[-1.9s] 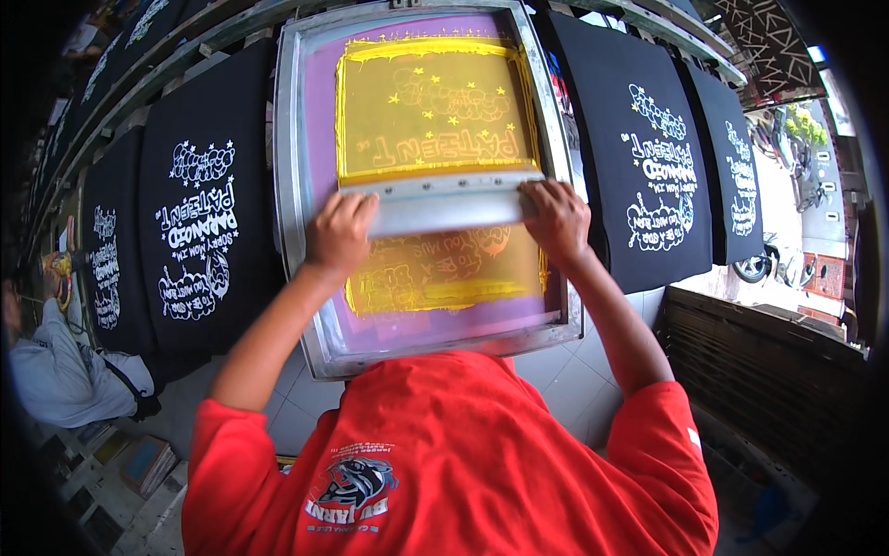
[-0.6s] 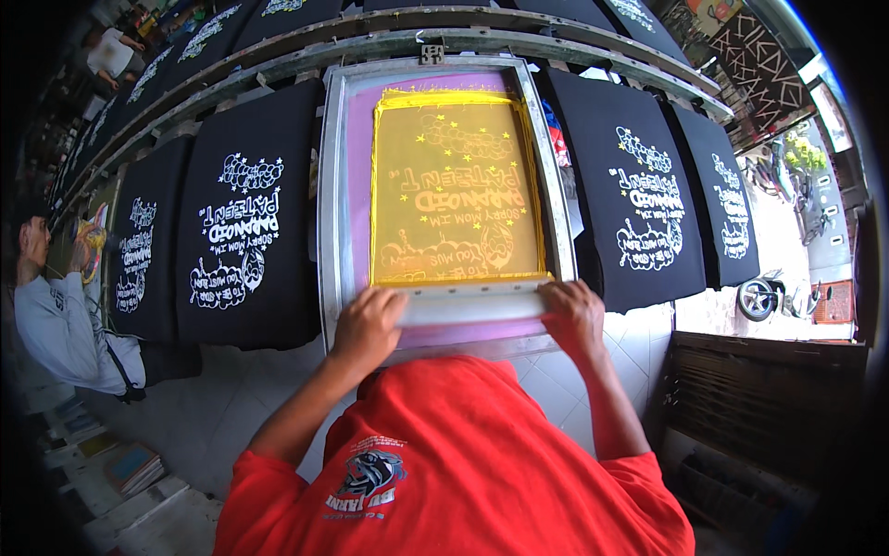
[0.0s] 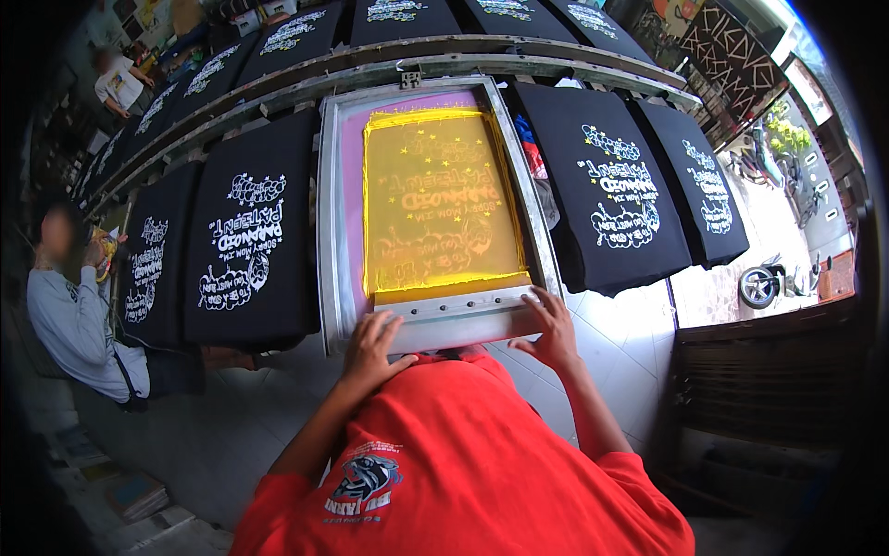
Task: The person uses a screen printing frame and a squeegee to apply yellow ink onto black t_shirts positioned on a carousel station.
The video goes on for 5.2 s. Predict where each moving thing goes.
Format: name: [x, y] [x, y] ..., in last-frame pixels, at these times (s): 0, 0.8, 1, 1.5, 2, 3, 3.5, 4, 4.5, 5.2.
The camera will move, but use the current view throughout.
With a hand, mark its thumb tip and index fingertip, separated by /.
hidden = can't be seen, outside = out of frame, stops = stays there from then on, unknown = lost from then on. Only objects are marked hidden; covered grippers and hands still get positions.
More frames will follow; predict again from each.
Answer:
metal-handled squeegee: [458, 320] [459, 320] [460, 317] [461, 320] [458, 300] [461, 312] [428, 329] [396, 354] [390, 401] [387, 408]
aluminium screen printing frame: [436, 211] [436, 211] [437, 209] [436, 201] [434, 194] [427, 197] [394, 203] [351, 226] [303, 282] [303, 293]
left hand: [407, 350]/[394, 314] [331, 312]/[330, 319] [327, 305]/[328, 314] [330, 304]/[325, 322] [334, 285]/[328, 304] [336, 294]/[327, 309] [295, 317]/[294, 333] [265, 361]/[273, 362] [259, 444]/[266, 437] [264, 457]/[272, 449]
right hand: [515, 332]/[531, 295] [565, 283]/[558, 292] [565, 277]/[558, 286] [565, 277]/[560, 288] [558, 263]/[554, 269] [570, 276]/[560, 283] [545, 279]/[539, 292] [501, 284]/[497, 280] [465, 313]/[464, 307] [460, 320]/[457, 316]

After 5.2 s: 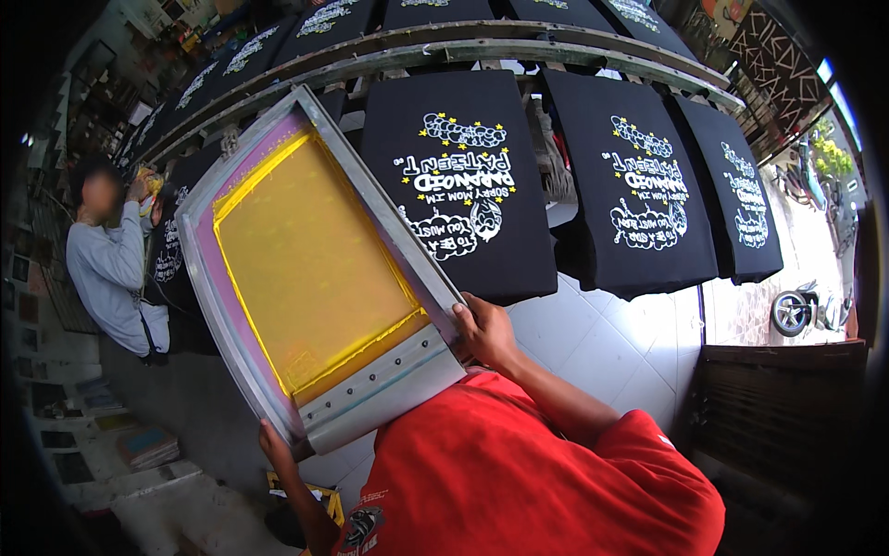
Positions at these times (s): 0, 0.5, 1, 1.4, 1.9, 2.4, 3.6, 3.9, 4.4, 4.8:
metal-handled squeegee: [378, 386] [305, 380] [269, 354] [260, 326] [259, 288] stops
aluminium screen printing frame: [313, 267] [279, 263] [261, 247] [260, 229] [266, 198] [271, 198] [275, 183] stops
left hand: [260, 420]/[270, 415] [218, 372]/[229, 372] [203, 332]/[214, 346] [203, 304]/[211, 322] [205, 266]/[215, 285] [205, 261]/[213, 281] [334, 421]/[335, 427] [352, 391]/[356, 404] [389, 409]/[395, 413] [407, 413]/[411, 416]
right hand: [457, 305]/[457, 301] [403, 326]/[408, 321] [376, 314]/[385, 319] [360, 296]/[369, 305] [349, 257]/[361, 268] [344, 255]/[353, 271] [502, 449]/[508, 454] [504, 424]/[510, 424] [543, 382]/[540, 385] [549, 380]/[550, 382]

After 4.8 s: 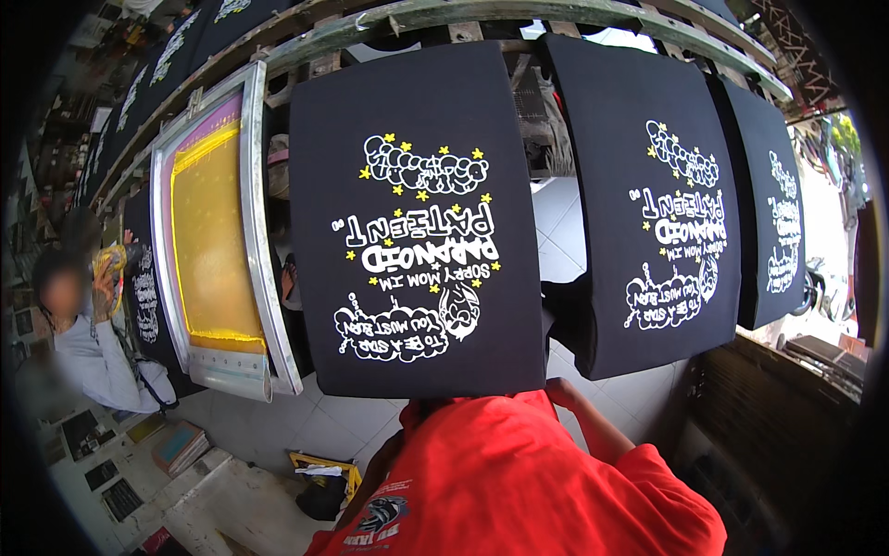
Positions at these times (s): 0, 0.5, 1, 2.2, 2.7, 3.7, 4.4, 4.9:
left hand: [399, 433]/[403, 431] [408, 436]/[412, 434] [406, 441]/[409, 438] [396, 467]/[398, 468] [526, 530]/[576, 512] outside/[567, 523] [582, 550]/[599, 532] [433, 487]/[427, 483]
right hand: [536, 394]/[537, 392] [529, 374]/[526, 383] [509, 381]/[512, 385] [525, 448]/[523, 444] [639, 487]/[620, 476] [576, 552]/[554, 530] [597, 508]/[559, 499] [734, 479]/[736, 473]

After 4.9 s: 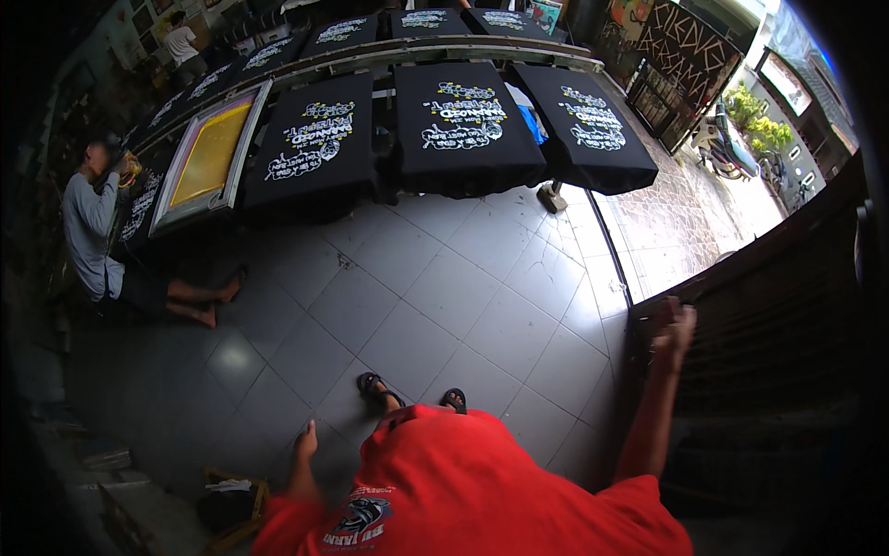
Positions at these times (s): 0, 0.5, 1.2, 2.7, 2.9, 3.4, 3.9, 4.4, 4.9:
left hand: [315, 419]/[314, 429] [346, 381]/[350, 389] [266, 424]/[280, 438] [290, 182]/[284, 168] [294, 185]/[290, 172] [295, 186]/[290, 175] unknown
right hand: [681, 311]/[681, 309] [588, 339]/[586, 337] [448, 369]/[449, 368] [409, 287]/[408, 290] [401, 280]/[403, 286] [404, 278]/[405, 284] [406, 278]/[407, 283] [408, 281]/[408, 285] [407, 287]/[409, 293]

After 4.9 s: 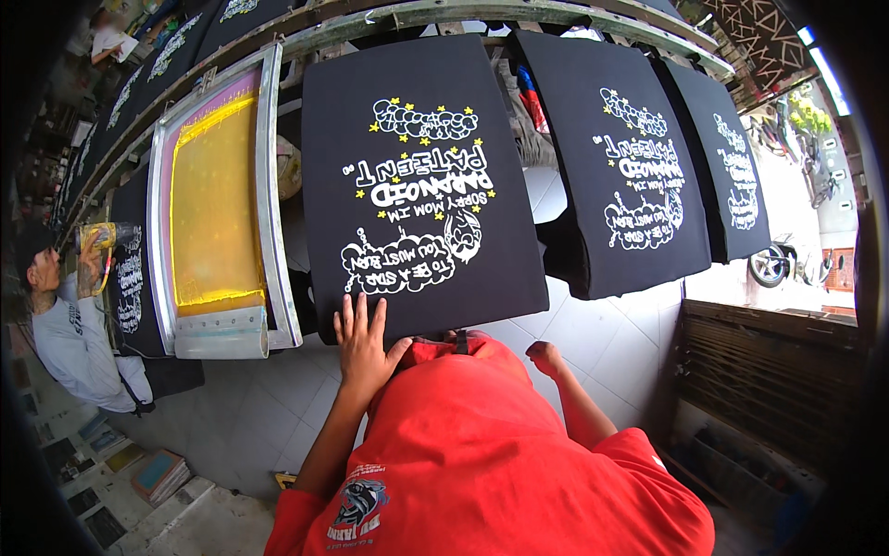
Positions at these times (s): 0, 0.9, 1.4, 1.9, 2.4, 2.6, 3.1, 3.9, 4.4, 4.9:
metal-handled squeegee: [221, 331] [221, 331] [221, 331] [221, 331] [239, 314] [230, 342] [236, 378] [233, 349] [238, 354] [243, 362]
aluminium screen printing frame: [218, 206] [218, 206] [218, 206] [218, 206] [218, 215] [206, 237] [205, 274] [215, 246] [220, 248] [226, 251]
left hand: [411, 340]/[380, 299] [378, 378]/[371, 358] [246, 392]/[239, 382] [168, 343]/[164, 337] [174, 297]/[185, 305] [167, 320]/[179, 327] [168, 354]/[183, 360] [164, 327]/[179, 337] [172, 331]/[182, 340] [176, 339]/[184, 333]
right hand: [527, 352]/[526, 353] [519, 362]/[518, 362] [466, 358]/[463, 358] [291, 276]/[311, 239] [314, 264]/[327, 277] [302, 300]/[318, 311] [306, 344]/[321, 347] [307, 308]/[321, 312] [311, 315]/[325, 311] [314, 322]/[324, 313]

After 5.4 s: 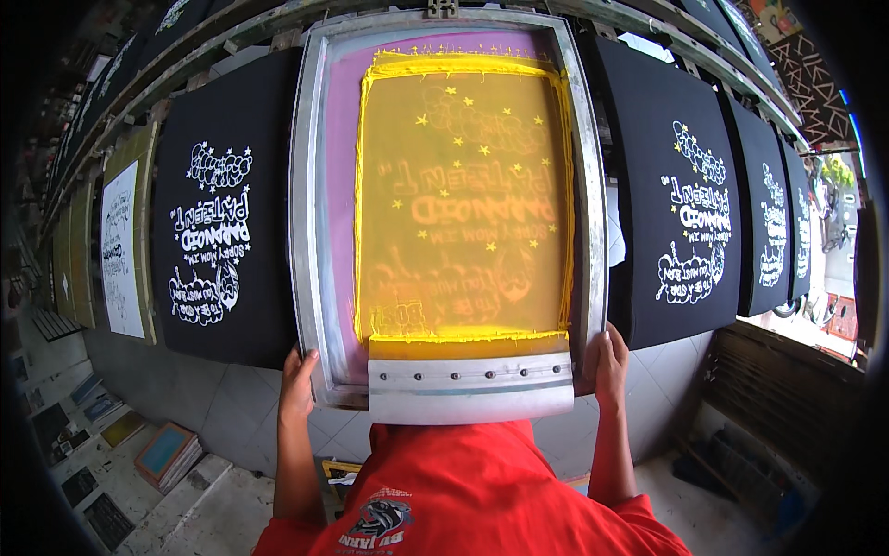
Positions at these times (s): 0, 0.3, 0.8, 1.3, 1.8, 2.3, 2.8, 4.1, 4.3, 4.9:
metal-handled squeegee: [469, 385] [470, 389] [471, 388] [472, 380] [471, 356] [481, 347] [473, 70] [473, 285] [475, 244] [468, 229]
left hand: [314, 349]/[316, 333] [316, 353]/[316, 336] [317, 355]/[318, 339] [322, 361]/[298, 333] [406, 411]/[412, 385] [399, 375]/[406, 350] [380, 88]/[386, 64] [389, 308]/[393, 284] [380, 278]/[391, 250] [382, 236]/[399, 217]
right hand: [603, 333]/[593, 322] [604, 335]/[593, 323] [606, 335]/[594, 327] [601, 344]/[609, 323] [545, 391]/[543, 369] [556, 366]/[561, 352] [563, 95]/[562, 77] [563, 299]/[566, 288] [562, 276]/[563, 260] [558, 244]/[552, 220]

